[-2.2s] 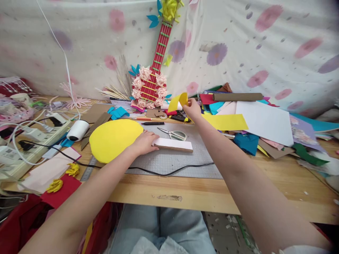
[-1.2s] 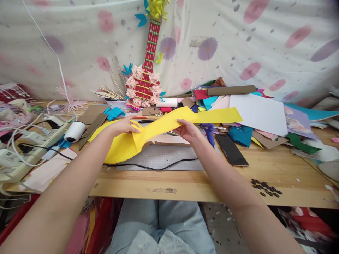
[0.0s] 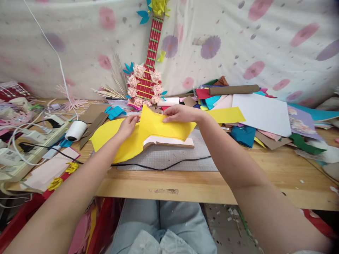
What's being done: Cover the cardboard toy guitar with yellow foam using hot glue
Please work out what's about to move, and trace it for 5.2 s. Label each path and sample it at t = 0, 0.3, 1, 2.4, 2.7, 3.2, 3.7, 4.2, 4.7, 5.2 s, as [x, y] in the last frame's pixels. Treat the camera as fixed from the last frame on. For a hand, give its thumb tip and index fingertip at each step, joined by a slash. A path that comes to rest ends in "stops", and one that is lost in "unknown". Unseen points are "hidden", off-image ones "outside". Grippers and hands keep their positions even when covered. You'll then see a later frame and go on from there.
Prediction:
yellow foam strip with flared end: [165, 127] [162, 137] [170, 141] [172, 141] [171, 141] [172, 142] stops
left hand: [137, 117]/[141, 117] [141, 126]/[143, 121] [146, 138]/[148, 128] [149, 152]/[150, 129] [149, 154]/[149, 126] [149, 154]/[148, 125] [148, 153]/[146, 122] unknown
right hand: [161, 122]/[165, 124] [156, 135]/[158, 132] [160, 147]/[158, 133] [161, 152]/[161, 133] [161, 152]/[161, 133] [158, 151]/[156, 133] [157, 147]/[153, 136] stops

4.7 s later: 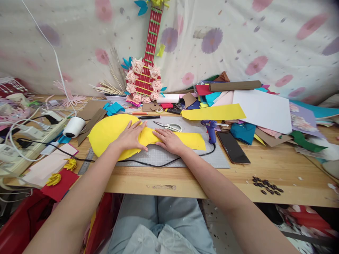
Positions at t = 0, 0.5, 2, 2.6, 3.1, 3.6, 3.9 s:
yellow foam strip with flared end: [172, 138] [173, 138] [175, 139] [171, 137] [172, 139] [173, 132] [175, 128]
blue hot glue gun: [210, 129] [210, 129] [210, 129] [210, 129] [211, 129] [230, 111] [224, 112]
wide tapered yellow foam strip: [214, 113] [214, 113] [214, 113] [214, 113] [214, 113] [214, 103] [198, 110]
left hand: [148, 150]/[148, 123] [146, 149]/[151, 129] [148, 149]/[149, 123] [150, 140]/[146, 117] [145, 137]/[148, 122] [149, 134]/[148, 125] [154, 131]/[150, 124]
right hand: [155, 144]/[152, 132] [155, 144]/[152, 132] [150, 142]/[148, 133] [162, 138]/[161, 128] [207, 132]/[216, 132] [223, 114]/[225, 116] [218, 117]/[224, 120]

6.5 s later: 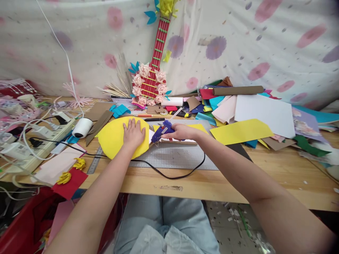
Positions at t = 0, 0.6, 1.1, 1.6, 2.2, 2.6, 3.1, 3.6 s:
blue hot glue gun: [163, 131] [160, 132] [159, 130] [159, 124] [158, 117] [159, 115] [160, 117] [160, 122]
right hand: [160, 137]/[166, 139] [158, 139]/[165, 139] [158, 137]/[165, 138] [157, 131]/[162, 130] [156, 124]/[162, 124] [156, 121]/[162, 120] [158, 123]/[163, 124] [159, 129]/[164, 128]

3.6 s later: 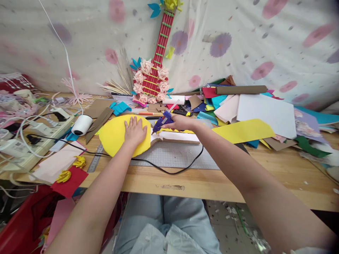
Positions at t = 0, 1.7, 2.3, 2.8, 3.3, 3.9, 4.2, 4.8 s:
yellow foam strip with flared end: [177, 131] [183, 127] [180, 118] [166, 116] [175, 118] [174, 136] stops
blue hot glue gun: [163, 121] [218, 124] [216, 125] [219, 127] stops
left hand: [145, 126]/[140, 119] [162, 124]/[156, 117] [155, 106]/[152, 96] [142, 107]/[143, 107] [152, 115]/[150, 111] [152, 130]/[148, 122] [148, 125]/[145, 118] [155, 139]/[153, 125]
right hand: [161, 128]/[166, 127] [212, 126]/[215, 127] [210, 129]/[217, 126] [193, 117]/[196, 110] [166, 111]/[173, 113] [167, 129]/[172, 132] stops

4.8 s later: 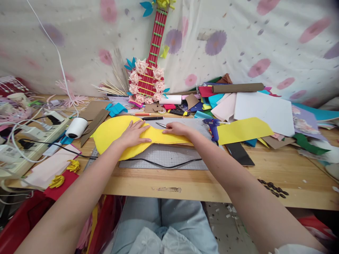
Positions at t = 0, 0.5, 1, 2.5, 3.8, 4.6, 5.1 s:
yellow foam strip with flared end: [169, 138] [171, 139] [171, 142] [174, 141] [177, 142] stops
left hand: [151, 140]/[150, 126] [151, 141]/[150, 127] [151, 142]/[149, 128] [150, 145]/[151, 127] [136, 123]/[137, 120] stops
right hand: [162, 132]/[166, 133] [162, 134]/[166, 131] [163, 136]/[166, 133] [169, 144]/[166, 133] [140, 142]/[146, 126] stops

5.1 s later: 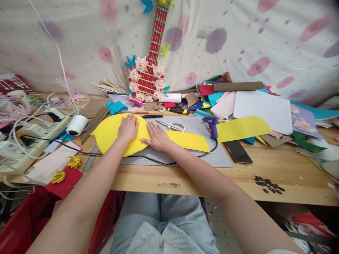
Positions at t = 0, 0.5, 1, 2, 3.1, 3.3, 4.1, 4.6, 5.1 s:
left hand: [138, 122]/[138, 119] [137, 122]/[138, 119] [138, 122]/[137, 119] [137, 122]/[137, 119] [137, 122]/[136, 119] [137, 122]/[136, 119] [137, 122]/[137, 119] [137, 122]/[137, 118] [146, 123]/[148, 121]
right hand: [140, 140]/[146, 125] [140, 140]/[146, 125] [140, 141]/[147, 125] [139, 160]/[136, 136] [143, 137]/[143, 123] [136, 142]/[143, 122] [138, 150]/[140, 124] [145, 146]/[147, 122] [150, 137]/[152, 123]

